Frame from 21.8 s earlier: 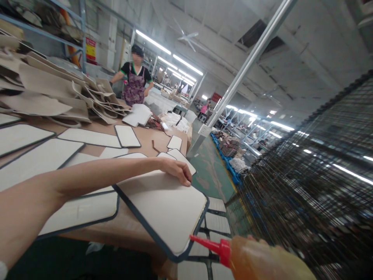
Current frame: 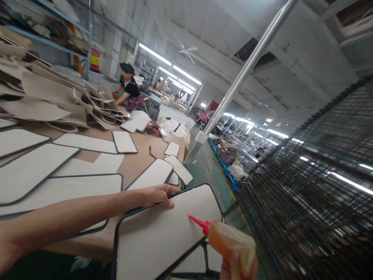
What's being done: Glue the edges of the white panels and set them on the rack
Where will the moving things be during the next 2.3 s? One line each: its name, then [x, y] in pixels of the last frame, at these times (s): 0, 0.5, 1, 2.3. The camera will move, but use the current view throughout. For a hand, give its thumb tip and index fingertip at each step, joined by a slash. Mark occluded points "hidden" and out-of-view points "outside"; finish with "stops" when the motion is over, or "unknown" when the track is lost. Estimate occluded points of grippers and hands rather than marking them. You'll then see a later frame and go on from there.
white panel with dark edging: [164, 232] [168, 222] [168, 213] [174, 210]
glue bottle with red nozzle: [228, 242] [227, 237] [226, 232] [237, 247]
left hand: [174, 210]/[186, 202] [172, 203]/[183, 196] [172, 195]/[183, 191] [181, 191]/[192, 187]

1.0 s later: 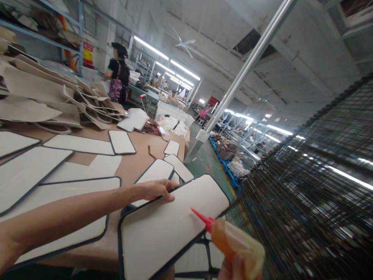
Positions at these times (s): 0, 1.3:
white panel with dark edging: [170, 225] [177, 219]
glue bottle with red nozzle: [234, 243] [247, 260]
left hand: [175, 204]/[185, 198] [184, 198]/[195, 193]
right hand: [234, 249]/[241, 250] [240, 270]/[252, 279]

